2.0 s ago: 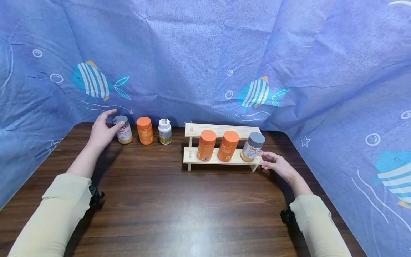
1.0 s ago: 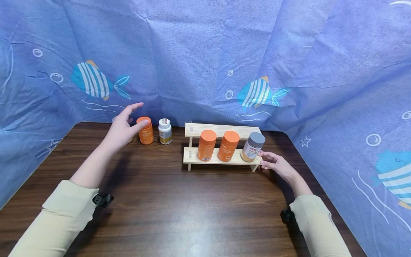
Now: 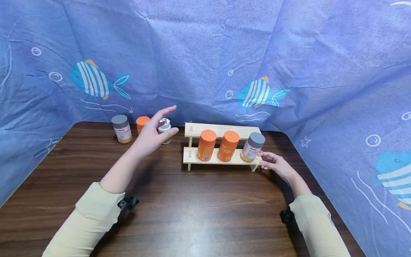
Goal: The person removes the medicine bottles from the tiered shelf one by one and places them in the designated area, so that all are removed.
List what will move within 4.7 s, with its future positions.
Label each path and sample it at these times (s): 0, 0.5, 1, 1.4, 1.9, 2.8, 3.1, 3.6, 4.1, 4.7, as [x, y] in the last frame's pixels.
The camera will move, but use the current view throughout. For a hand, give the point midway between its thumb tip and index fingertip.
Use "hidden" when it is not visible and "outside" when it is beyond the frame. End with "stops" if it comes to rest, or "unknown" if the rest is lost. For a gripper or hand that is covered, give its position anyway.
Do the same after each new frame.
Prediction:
orange medicine bottle: [206, 146] [206, 146] [206, 146] [206, 146] [207, 145] [204, 144] [200, 143] [189, 141] [177, 140] [168, 141]
left hand: [176, 118] [194, 124] [207, 130] [213, 135] [211, 137] [208, 135] [203, 133] [191, 131] [179, 130] [170, 132]

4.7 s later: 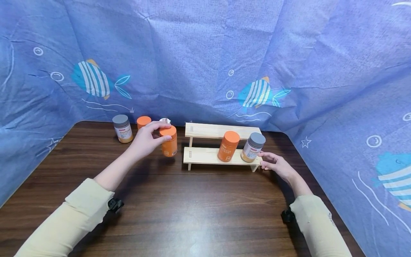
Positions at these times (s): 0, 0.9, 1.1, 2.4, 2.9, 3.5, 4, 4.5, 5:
left hand: [170, 132] [167, 135] [167, 136] [167, 131] [174, 127] [185, 123] [197, 124] [213, 128] [223, 130]

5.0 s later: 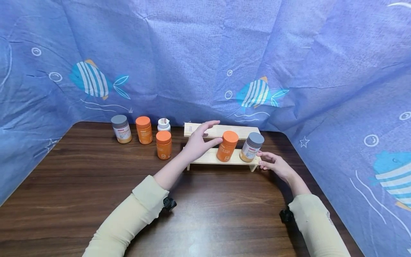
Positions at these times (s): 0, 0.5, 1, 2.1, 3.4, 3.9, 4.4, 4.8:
orange medicine bottle: [227, 146] [227, 146] [227, 146] [227, 146] [215, 143] [206, 142] [193, 142] [185, 141]
left hand: [221, 130] [231, 134] [235, 139] [233, 139] [222, 134] [212, 132] [199, 132] [189, 132]

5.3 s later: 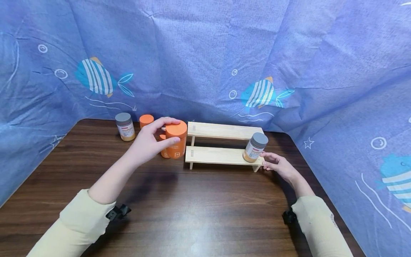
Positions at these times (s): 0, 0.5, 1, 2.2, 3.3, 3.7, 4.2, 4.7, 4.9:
orange medicine bottle: [176, 139] [159, 140] [150, 139] [147, 143] stops
left hand: [178, 130] [162, 131] [151, 131] [145, 135] [145, 134] [145, 129] [155, 124] [168, 120] [174, 119]

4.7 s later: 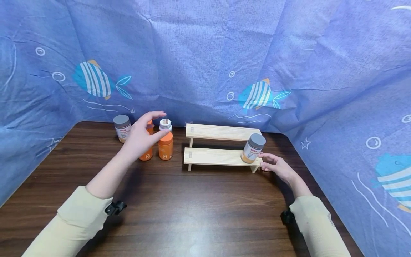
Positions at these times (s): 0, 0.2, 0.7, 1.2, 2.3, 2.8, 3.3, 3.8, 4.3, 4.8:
left hand: [166, 122] [172, 121] [188, 121] [205, 124] [243, 131] [254, 135] [260, 139] stops

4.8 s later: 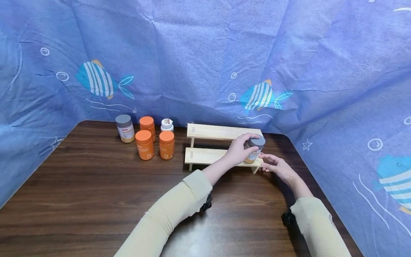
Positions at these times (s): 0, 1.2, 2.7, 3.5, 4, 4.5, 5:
gray-capped medicine bottle: [254, 148] [246, 150] [227, 149] [207, 145] [192, 143] [177, 140] [159, 141]
left hand: [260, 143] [253, 143] [234, 140] [211, 134] [194, 133] [176, 132] [156, 133]

